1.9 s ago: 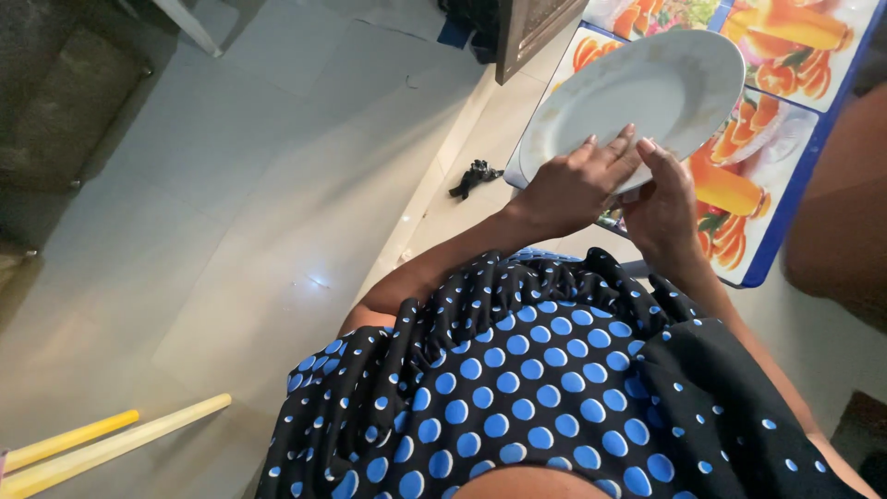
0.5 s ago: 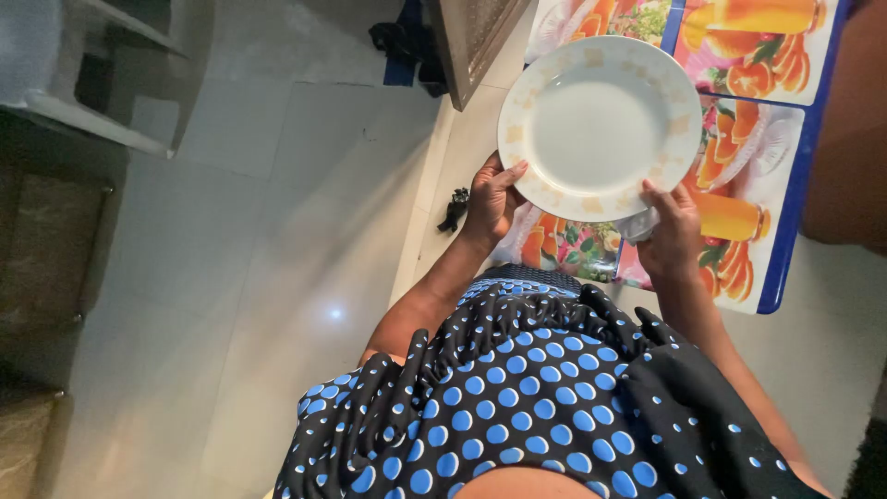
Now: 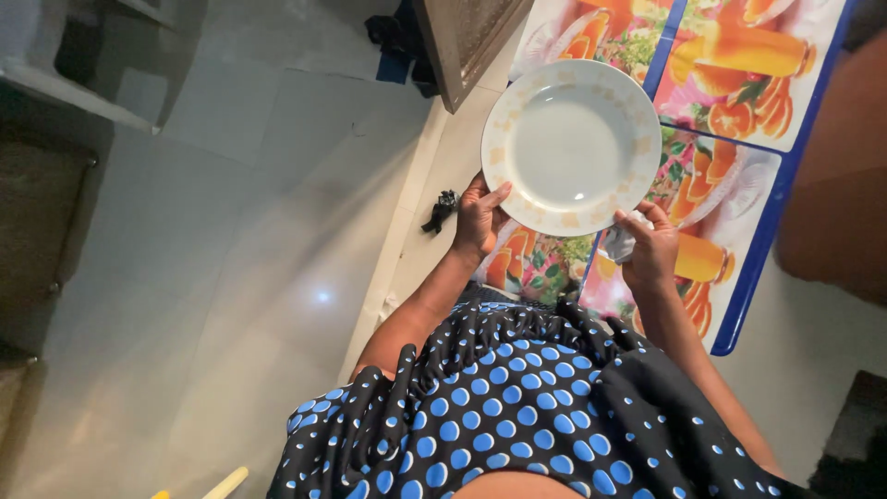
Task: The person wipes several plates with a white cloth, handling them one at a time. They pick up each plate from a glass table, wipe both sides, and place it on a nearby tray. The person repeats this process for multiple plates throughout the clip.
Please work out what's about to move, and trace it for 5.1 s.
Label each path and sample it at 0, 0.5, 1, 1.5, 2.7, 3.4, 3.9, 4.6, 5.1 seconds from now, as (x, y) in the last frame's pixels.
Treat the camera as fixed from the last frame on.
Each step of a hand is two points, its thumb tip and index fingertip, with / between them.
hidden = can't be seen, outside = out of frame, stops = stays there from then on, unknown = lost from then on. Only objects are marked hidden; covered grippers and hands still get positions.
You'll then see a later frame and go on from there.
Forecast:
white plate with pale orange rim pattern: (571, 147) (598, 149) (577, 167) (621, 186) (705, 155) (625, 161) (571, 201) (554, 195) (535, 192)
small crumpled white cloth: (619, 241) (662, 241) (661, 253) (721, 271) (823, 216) (736, 190) (671, 213) (639, 197) (611, 181)
left hand: (508, 185)/(508, 162) (532, 200)/(530, 175) (520, 234)/(510, 209) (561, 253)/(550, 226) (655, 220)/(636, 196) (603, 227)/(581, 212) (560, 257)/(543, 247) (551, 244)/(542, 240) (541, 236)/(537, 239)
right hand: (621, 214)/(631, 206) (659, 209)/(671, 200) (653, 221)/(662, 210) (703, 237)/(710, 222) (797, 186)/(799, 176) (710, 172)/(709, 162) (643, 199)/(642, 189) (614, 190)/(612, 182) (586, 178)/(587, 170)

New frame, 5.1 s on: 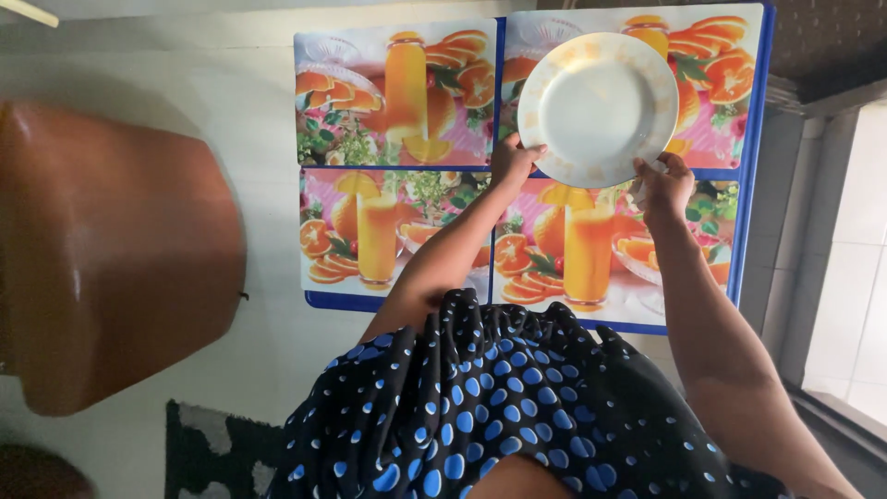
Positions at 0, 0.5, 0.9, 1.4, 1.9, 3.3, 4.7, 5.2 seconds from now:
white plate with pale orange rim pattern: (597, 109) (581, 92) (578, 91) (587, 81) (657, 87) (657, 87) hidden hidden
small crumpled white cloth: (642, 189) (631, 155) (633, 151) (661, 135) (612, 173) (320, 394) (84, 331) (26, 244)
left hand: (544, 146)/(539, 143) (535, 133)/(529, 130) (535, 133)/(527, 132) (541, 133)/(524, 132) (594, 159)/(588, 141) (350, 439)/(257, 366) (97, 359)/outside (32, 275)/outside
right hand: (636, 160)/(647, 156) (623, 133)/(631, 130) (622, 129)/(629, 126) (635, 130)/(655, 122) (591, 165)/(600, 154) (315, 383)/(268, 363) (97, 323)/outside (47, 238)/outside

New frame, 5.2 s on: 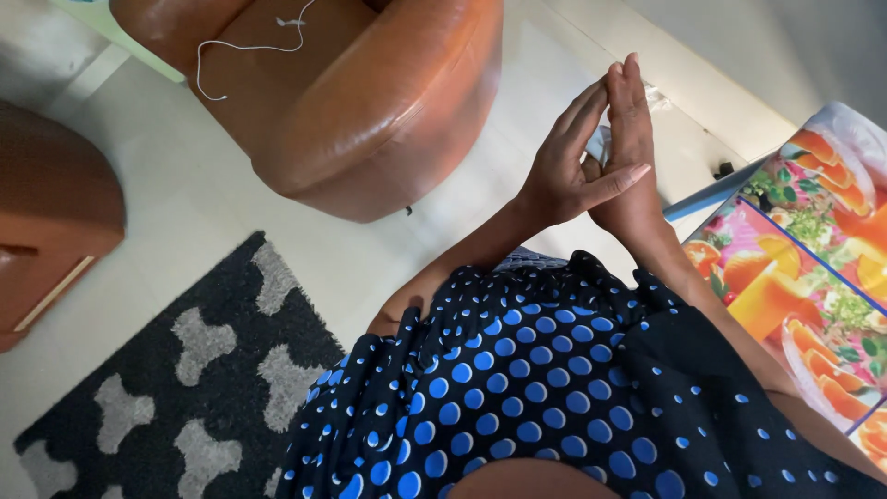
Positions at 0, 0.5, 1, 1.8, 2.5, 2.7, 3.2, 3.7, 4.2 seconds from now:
small crumpled white cloth: (599, 143) (602, 92) outside outside outside outside outside outside outside
left hand: (641, 172)/(615, 74) (643, 116)/(611, 21) (653, 6)/outside outside outside outside outside outside outside
right hand: (581, 145)/(621, 73) (584, 98)/(619, 20) outside outside outside outside outside outside outside

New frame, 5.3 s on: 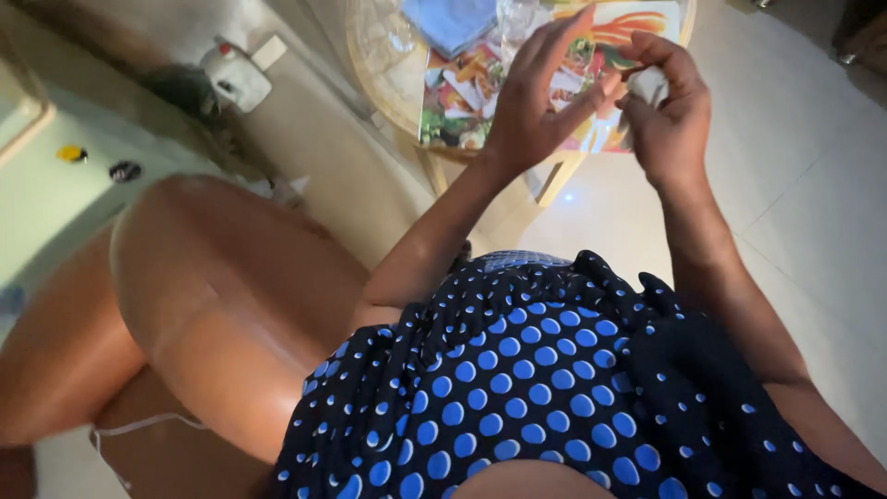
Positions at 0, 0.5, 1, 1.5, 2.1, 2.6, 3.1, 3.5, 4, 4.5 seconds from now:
small crumpled white cloth: (646, 89) (654, 92) (642, 94) (644, 91) (647, 70) (712, 93) (763, 221) outside outside outside
plate with red and blue striped rim: hidden outside outside outside outside outside (745, 59) (835, 127) outside outside
left hand: (609, 90)/(588, 9) outside (614, 22)/(609, 1) (620, 25)/(609, 12) (624, 21)/(612, 7) outside (644, 48)/(670, 38) (692, 140)/(713, 125) (740, 201)/(753, 195) (739, 197)/(777, 198)
right hand: (629, 100)/(636, 43) (658, 44)/(666, 46) (652, 47)/(653, 62) (653, 57)/(653, 63) (670, 37)/(681, 34) (751, 51)/(773, 30) (794, 187)/(819, 154) outside outside (872, 172)/outside

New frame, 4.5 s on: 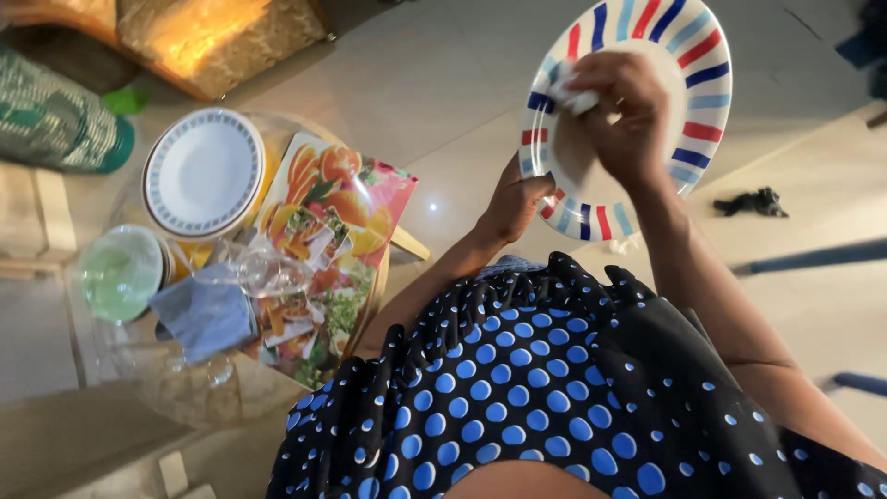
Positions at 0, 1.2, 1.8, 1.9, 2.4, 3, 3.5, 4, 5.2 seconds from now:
small crumpled white cloth: (572, 94) (607, 70) (663, 118) (642, 136) (733, 98) (645, 121) (684, 193) (736, 155) (653, 133)
plate with red and blue striped rim: (626, 116) (656, 110) (650, 69) (656, 63) (701, 87) (729, 111) (686, 94) (679, 129) (720, 150)
left hand: (553, 185)/(565, 157) (564, 175)/(567, 152) (571, 153)/(571, 158) (576, 151)/(576, 154) (602, 151)/(602, 133) (618, 164)/(623, 150) (586, 148)/(589, 132) (584, 165)/(589, 150) (612, 138)/(642, 143)
right hand: (580, 106)/(578, 87) (641, 48)/(631, 83) (673, 125)/(682, 112) (651, 145)/(659, 129) (731, 114)/(739, 93) (654, 125)/(655, 126) (703, 182)/(685, 190) (742, 169)/(744, 163) (643, 135)/(654, 115)

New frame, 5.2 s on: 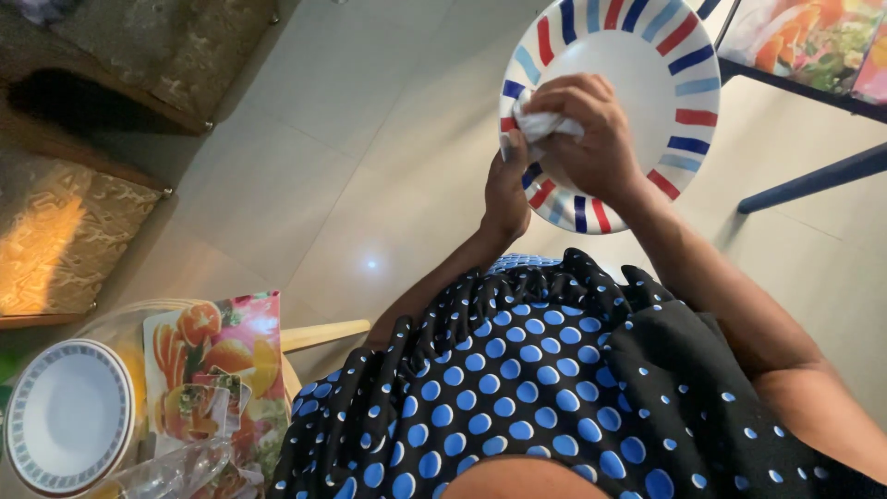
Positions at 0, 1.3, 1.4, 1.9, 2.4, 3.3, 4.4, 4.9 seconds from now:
small crumpled white cloth: (545, 122) hidden hidden outside (743, 121) outside outside outside
plate with red and blue striped rim: (610, 105) (778, 28) (777, 32) (837, 9) (743, 41) (856, 13) outside outside
left hand: (513, 140)/(539, 126) (658, 76)/(655, 46) (639, 57)/(661, 46) (782, 36)/outside (708, 43)/(720, 50) (784, 84)/(811, 39) (825, 43)/(835, 13) (785, 28)/(799, 12)
right hand: (538, 128)/(536, 108) (871, 67)/(838, 46) (850, 84)/(835, 62) (878, 81)/outside (733, 106)/(768, 43) outside outside outside

